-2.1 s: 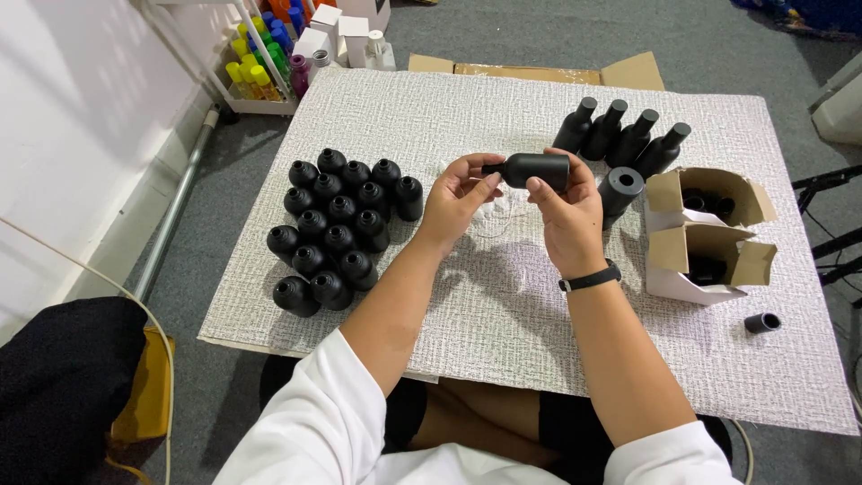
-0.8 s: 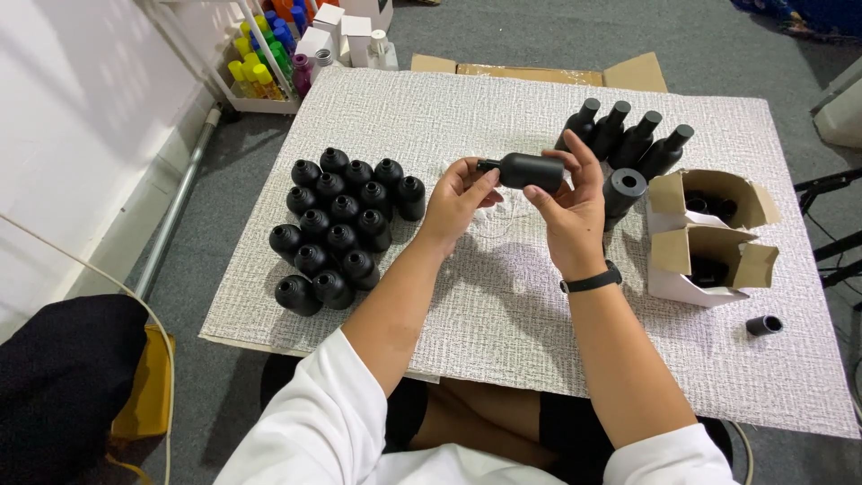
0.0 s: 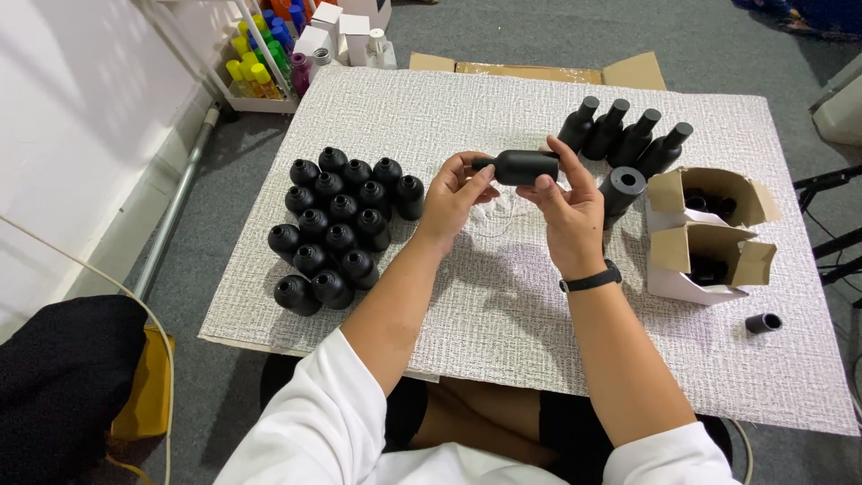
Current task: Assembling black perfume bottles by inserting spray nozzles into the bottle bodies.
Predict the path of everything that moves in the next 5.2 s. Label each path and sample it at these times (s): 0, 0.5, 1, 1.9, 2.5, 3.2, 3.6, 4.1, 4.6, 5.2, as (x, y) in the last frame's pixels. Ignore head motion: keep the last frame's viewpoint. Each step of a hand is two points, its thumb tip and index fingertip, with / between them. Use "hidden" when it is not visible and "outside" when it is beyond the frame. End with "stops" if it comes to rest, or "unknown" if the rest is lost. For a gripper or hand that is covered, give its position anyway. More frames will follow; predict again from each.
right hand: (541, 174)/(556, 137) (537, 176)/(559, 142) (526, 184)/(550, 141) (528, 182)/(549, 148) (547, 169)/(552, 142) (545, 173)/(550, 144) (549, 169)/(541, 153) (539, 173)/(544, 149) (555, 169)/(543, 162) (548, 172)/(545, 152)

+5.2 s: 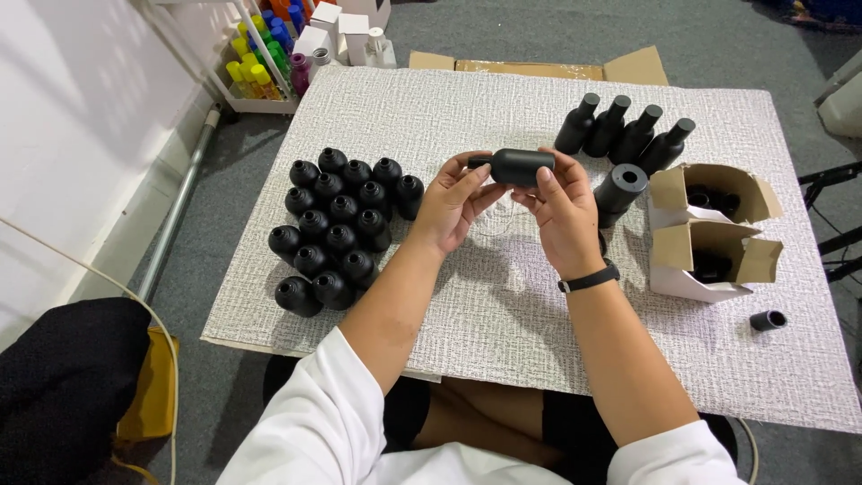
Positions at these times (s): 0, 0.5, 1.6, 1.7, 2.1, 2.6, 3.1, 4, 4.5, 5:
black perfume bottle with spray nozzle: (517, 167) (514, 165) (516, 165) (515, 165) (513, 164) (510, 159) (515, 162) (500, 164) stops
left hand: (482, 168)/(483, 155) (483, 169)/(481, 151) (480, 168)/(481, 153) (480, 166)/(481, 152) (481, 166)/(481, 149) (474, 164)/(474, 155) (483, 170)/(482, 154) (465, 159)/(471, 160) (474, 161)/(473, 170) (494, 174)/(487, 158)
right hand: (547, 168)/(544, 148) (557, 162)/(548, 157) (548, 166)/(551, 143) (546, 169)/(550, 143) (547, 169)/(553, 157) (545, 170)/(551, 156) (544, 169)/(554, 156) (511, 192)/(527, 186) (498, 200)/(506, 190) (499, 195)/(508, 193)

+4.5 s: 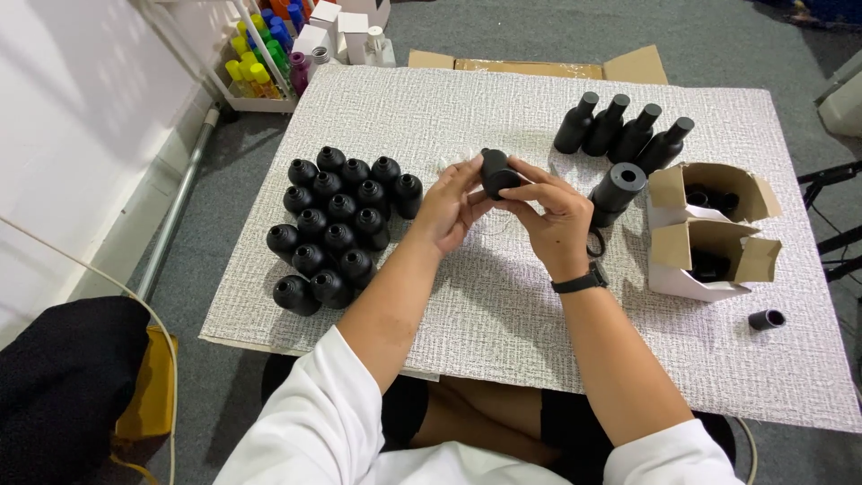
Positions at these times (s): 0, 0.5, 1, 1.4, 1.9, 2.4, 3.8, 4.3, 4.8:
black perfume bottle with spray nozzle: (497, 172) (499, 168) (503, 161) (504, 160) (501, 158) (503, 157) (497, 146) (504, 141) (502, 138)
left hand: (474, 159)/(473, 168) (493, 173)/(487, 157) (491, 172)/(489, 151) (494, 174)/(491, 149) (483, 164)/(489, 154) (488, 163)/(492, 154) (485, 150)/(491, 141) (482, 145)/(488, 140) (487, 153)/(490, 138)
right hand: (497, 198)/(505, 189) (499, 194)/(507, 192) (490, 194)/(525, 151) (488, 195)/(524, 141) (492, 190)/(520, 143) (489, 188)/(511, 148) (492, 179)/(514, 132) (495, 172)/(514, 134) (495, 168)/(517, 125)

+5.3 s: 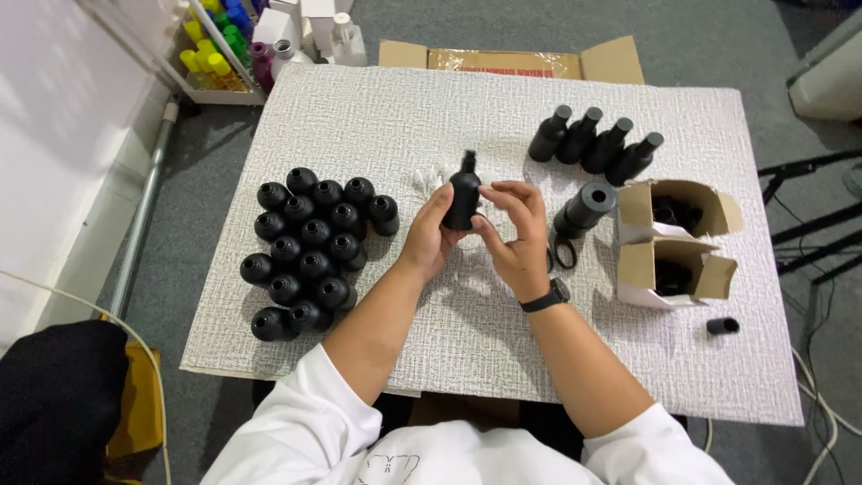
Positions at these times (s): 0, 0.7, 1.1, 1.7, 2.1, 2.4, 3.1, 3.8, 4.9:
black perfume bottle with spray nozzle: (463, 197) (467, 215) (466, 216) (464, 212) (459, 209) (456, 205) (463, 203) (451, 197) (452, 211)
black cylindrical bottle cap: hidden hidden hidden (671, 199) (614, 180) (542, 180) (517, 191) (512, 196) (499, 205)
left hand: (445, 186)/(462, 190) (453, 196)/(479, 208) (453, 197)/(478, 207) (450, 193)/(479, 202) (444, 189)/(474, 200) (439, 184)/(472, 192) (452, 186)/(464, 189) (472, 204)/(446, 182) (467, 203)/(458, 199)
right hand: (472, 214)/(482, 185) (678, 201)/(663, 193) (667, 215)/(651, 209) (681, 228)/(676, 196) (645, 179)/(628, 163) (591, 168)/(551, 162) (519, 197)/(532, 196) (499, 202)/(523, 193) (502, 212)/(504, 191)

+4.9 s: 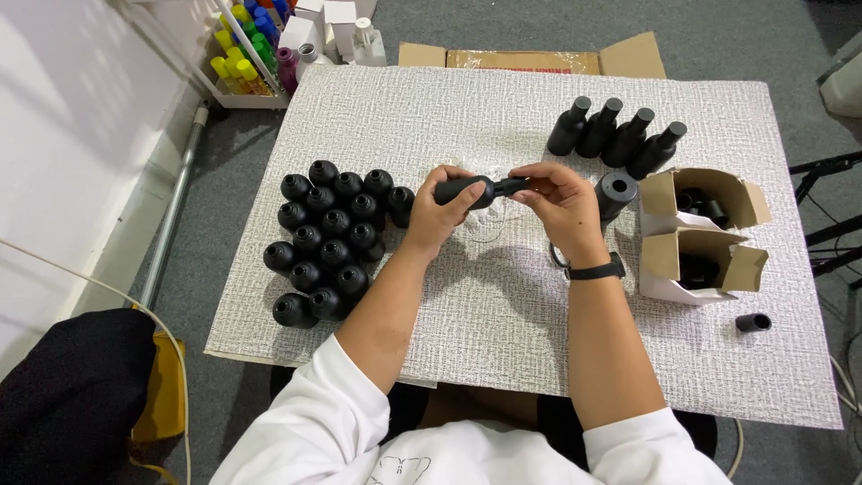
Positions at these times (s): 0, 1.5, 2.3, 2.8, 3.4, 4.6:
black perfume bottle with spray nozzle: (466, 191) (487, 185) (505, 189) (504, 176) (513, 170) (510, 177)
black cylindrical bottle cap: (513, 185) (522, 165) (472, 168) (466, 165) (472, 174) (471, 181)
left hand: (481, 182)/(472, 180) (472, 174)/(475, 175) (475, 178)/(474, 160) (464, 173)/(466, 160) (481, 181)/(481, 167) (478, 179)/(477, 171)
right hand: (517, 192)/(519, 170) (512, 178)/(516, 152) (484, 206)/(506, 153) (526, 174)/(520, 166) (531, 169)/(539, 145) (528, 174)/(536, 146)

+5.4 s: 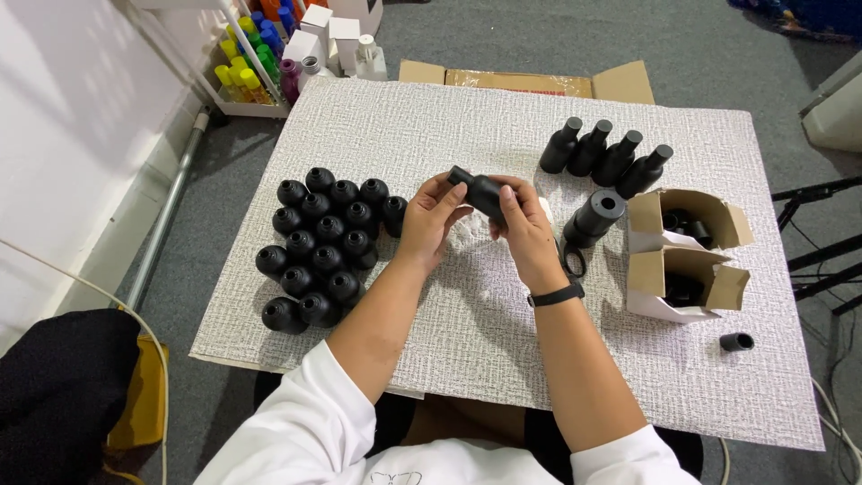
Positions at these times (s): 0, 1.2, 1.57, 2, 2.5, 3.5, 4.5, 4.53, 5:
black perfume bottle with spray nozzle: (488, 197) (477, 191) (481, 182) (467, 183) (471, 187) (479, 184) stops
black cylindrical bottle cap: (459, 176) (446, 170) (449, 164) (458, 145) (481, 151) (488, 149) (497, 144) stops
left hand: (460, 186)/(459, 176) (448, 177)/(450, 156) (455, 184)/(453, 174) (442, 179)/(447, 172) (468, 188)/(465, 170) (465, 188)/(469, 178) (461, 183)/(472, 176) (461, 184)/(471, 176) (475, 192)/(479, 184)
right hand: (508, 187)/(493, 177) (503, 188)/(494, 182) (481, 205)/(507, 178) (479, 211)/(489, 192) (459, 219)/(491, 169) (461, 218)/(498, 160) stops

